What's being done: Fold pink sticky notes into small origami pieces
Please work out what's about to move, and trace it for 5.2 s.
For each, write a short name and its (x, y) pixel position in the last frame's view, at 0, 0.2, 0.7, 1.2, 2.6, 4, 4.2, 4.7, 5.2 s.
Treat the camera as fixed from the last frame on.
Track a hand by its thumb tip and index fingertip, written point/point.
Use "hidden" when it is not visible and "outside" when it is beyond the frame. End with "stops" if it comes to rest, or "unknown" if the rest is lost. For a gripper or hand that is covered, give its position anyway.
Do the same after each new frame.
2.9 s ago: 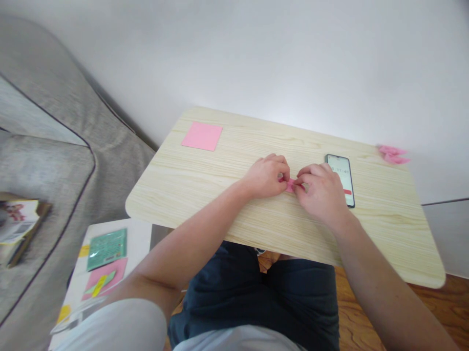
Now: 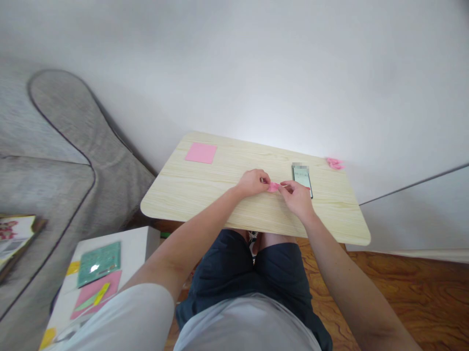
folded pink origami piece: (274, 187) (277, 190) (293, 184) (297, 174) (322, 177) (339, 172) stops
left hand: (271, 186)/(269, 186) (273, 189)/(273, 190) (285, 188)/(290, 181) (290, 175)/(291, 176) (312, 178)/(314, 180) (277, 166)/(278, 160) (260, 161)/(258, 158) (220, 159)/(208, 153) (214, 158)/(207, 157)
right hand: (280, 186)/(280, 186) (284, 188)/(282, 188) (304, 182)/(300, 183) (305, 174)/(302, 173) (329, 177)/(328, 177) (347, 170)/(348, 168) (354, 172)/(354, 172) (331, 193)/(329, 194) (316, 200)/(314, 200)

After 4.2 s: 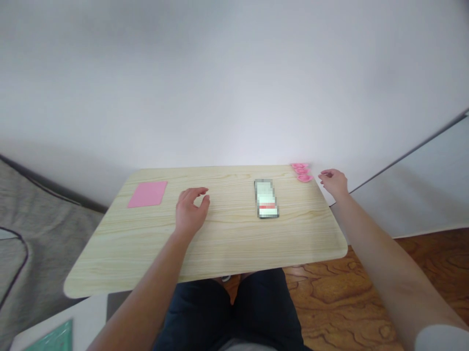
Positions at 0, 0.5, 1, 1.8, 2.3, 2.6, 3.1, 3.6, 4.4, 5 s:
stack of pink sticky notes: (148, 194) (148, 194) (148, 194) (148, 194) (148, 194) (148, 194) (148, 194) (154, 197) (153, 204) (153, 209)
left hand: (206, 195)/(206, 190) (163, 200)/(151, 196) (156, 202)/(152, 200) (158, 198)/(153, 196) (154, 197)/(162, 189) (153, 199)/(160, 192) (152, 198)/(150, 187) (158, 199)/(152, 183) unknown
right hand: (319, 176)/(320, 175) (294, 210)/(294, 209) (279, 223)/(278, 221) (271, 225)/(271, 223) (200, 226)/(199, 227) (196, 222)/(194, 223) (198, 221)/(196, 222) (197, 219)/(195, 218) (173, 209)/(175, 202) (164, 205)/(168, 205)

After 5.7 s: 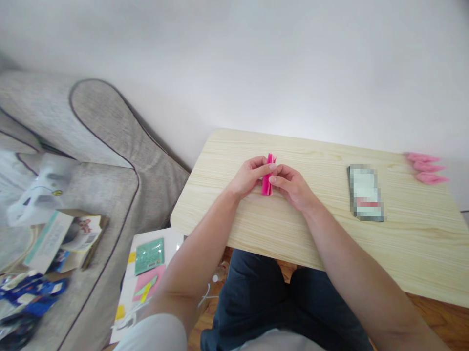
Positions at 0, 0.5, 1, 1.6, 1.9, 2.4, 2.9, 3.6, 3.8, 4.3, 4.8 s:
stack of pink sticky notes: (268, 175) (268, 173) (269, 173) (269, 175) (268, 177) (270, 178) (270, 179) (271, 179) (271, 179) (264, 178) (236, 165)
single pink sticky note: hidden hidden hidden hidden hidden hidden hidden hidden hidden (277, 177) (296, 182)
left hand: (276, 166)/(269, 171) (274, 166)/(270, 170) (274, 167)/(270, 171) (273, 167)/(271, 171) (274, 169)/(269, 174) (274, 171)/(269, 176) (275, 172)/(268, 176) (276, 173)/(268, 176) (275, 172)/(269, 176) (266, 171)/(264, 173) (223, 160)/(222, 165)
right hand: (270, 179)/(274, 180) (271, 180)/(272, 180) (272, 177)/(272, 179) (272, 177)/(273, 180) (271, 180)/(272, 181) (271, 180)/(276, 184) (272, 181)/(276, 184) (272, 183)/(277, 184) (272, 183)/(275, 183) (276, 178)/(274, 178) (309, 184)/(311, 187)

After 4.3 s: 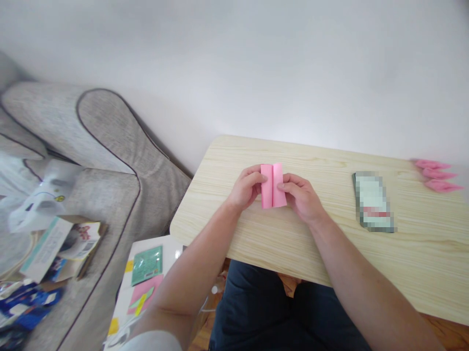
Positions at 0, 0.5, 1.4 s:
stack of pink sticky notes: (267, 186) (238, 172) (242, 187)
single pink sticky note: (279, 185) (299, 190) (327, 235)
left hand: (268, 179)/(266, 180) (225, 166)/(223, 172) (312, 247)/(316, 245)
right hand: (278, 186)/(276, 186) (313, 192)/(315, 195) (348, 238)/(352, 237)

